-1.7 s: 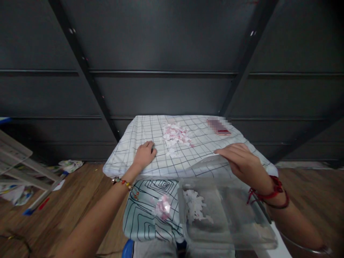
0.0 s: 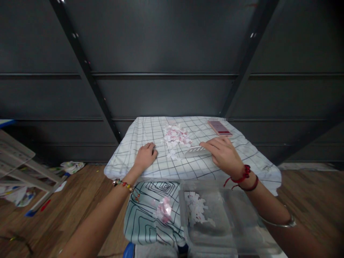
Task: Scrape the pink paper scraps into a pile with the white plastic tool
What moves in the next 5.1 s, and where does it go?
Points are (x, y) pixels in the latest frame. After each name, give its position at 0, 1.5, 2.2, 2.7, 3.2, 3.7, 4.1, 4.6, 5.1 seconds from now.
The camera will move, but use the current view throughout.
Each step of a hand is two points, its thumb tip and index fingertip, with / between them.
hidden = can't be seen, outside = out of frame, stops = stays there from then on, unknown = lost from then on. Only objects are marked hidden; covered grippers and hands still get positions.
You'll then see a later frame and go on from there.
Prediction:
white slotted plastic scraper: (196, 152) (191, 148) (198, 157) (198, 166) (196, 156) (200, 158) (201, 165) (194, 154) (199, 153)
right hand: (213, 150)/(199, 146) (208, 146)/(195, 143) (215, 152)/(202, 150) (216, 160)/(202, 159) (213, 153)/(200, 150) (217, 155)/(203, 152) (218, 160)/(205, 159) (210, 152)/(199, 150) (217, 151)/(204, 148)

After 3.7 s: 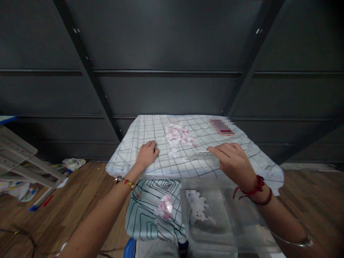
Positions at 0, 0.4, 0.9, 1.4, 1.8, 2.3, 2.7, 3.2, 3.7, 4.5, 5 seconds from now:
white slotted plastic scraper: (202, 156) (203, 163) (197, 153) (201, 151) (208, 157) (218, 163) (199, 150) (205, 156) (196, 163) (192, 149) (200, 155)
right hand: (219, 154)/(206, 150) (221, 159)/(208, 157) (212, 150)/(201, 148) (220, 150)/(207, 147) (225, 153)/(212, 150) (236, 157)/(225, 155) (215, 150)/(203, 146) (223, 158)/(209, 151) (215, 164)/(201, 157) (209, 149)/(196, 143) (218, 154)/(204, 149)

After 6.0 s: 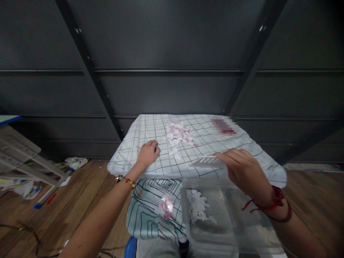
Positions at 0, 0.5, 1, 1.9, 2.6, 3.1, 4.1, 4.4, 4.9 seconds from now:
white slotted plastic scraper: (207, 163) (216, 168) (197, 156) (199, 157) (208, 154) (197, 158) (198, 167) (198, 179) (200, 147)
right hand: (227, 161)/(212, 157) (236, 163)/(222, 160) (215, 154)/(202, 151) (217, 156)/(204, 152) (225, 153)/(213, 148) (215, 153)/(201, 152) (219, 163)/(204, 161) (217, 172)/(202, 168) (215, 147)/(204, 142)

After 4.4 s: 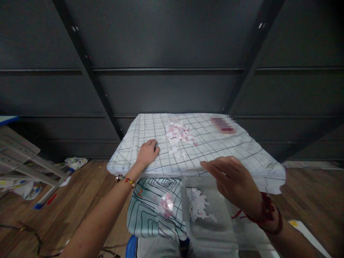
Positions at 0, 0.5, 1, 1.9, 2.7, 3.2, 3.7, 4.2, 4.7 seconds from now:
white slotted plastic scraper: (198, 178) (200, 146) (189, 146) (204, 150) (192, 150) (192, 153) (198, 154) (187, 150) (184, 148)
left hand: (157, 147)/(158, 143) (157, 147)/(158, 143) (157, 147)/(158, 143) (157, 147)/(158, 143) (157, 147)/(158, 143) (157, 147)/(158, 143) (157, 147)/(158, 143) (157, 147)/(158, 143) (164, 153)/(162, 142)
right hand: (217, 171)/(202, 166) (215, 146)/(204, 140) (205, 144)/(192, 140) (221, 146)/(207, 143) (208, 147)/(195, 142) (210, 148)/(197, 145) (214, 149)/(199, 146) (202, 146)/(190, 143) (199, 146)/(187, 142)

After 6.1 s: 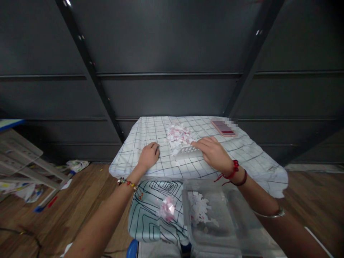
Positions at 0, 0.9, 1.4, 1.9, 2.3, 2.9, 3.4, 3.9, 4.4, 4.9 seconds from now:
white slotted plastic scraper: (188, 152) (183, 145) (180, 149) (187, 164) (188, 146) (190, 151) (196, 155) (195, 158) (211, 165) (189, 151)
right hand: (204, 149)/(190, 146) (196, 141)/(185, 138) (194, 145)/(181, 143) (200, 157)/(189, 157) (202, 144)/(192, 139) (205, 149)/(193, 144) (212, 151)/(199, 148) (212, 152)/(198, 149) (226, 155)/(214, 155) (206, 148)/(193, 145)

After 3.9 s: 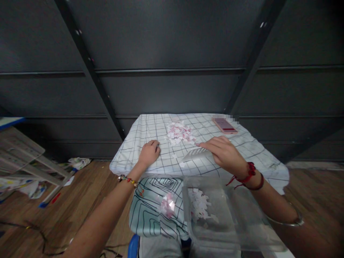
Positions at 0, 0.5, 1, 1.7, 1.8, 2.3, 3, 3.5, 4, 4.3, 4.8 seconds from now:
white slotted plastic scraper: (195, 155) (211, 162) (190, 148) (195, 152) (198, 152) (200, 150) (200, 151) (204, 153) (202, 157) (197, 166) (191, 152)
right hand: (212, 149)/(198, 147) (227, 152)/(214, 152) (206, 146)/(193, 142) (212, 147)/(198, 144) (215, 148)/(201, 145) (216, 147)/(203, 143) (216, 148)/(203, 145) (220, 151)/(208, 148) (217, 154)/(206, 151) (214, 162)/(201, 161) (206, 147)/(193, 145)

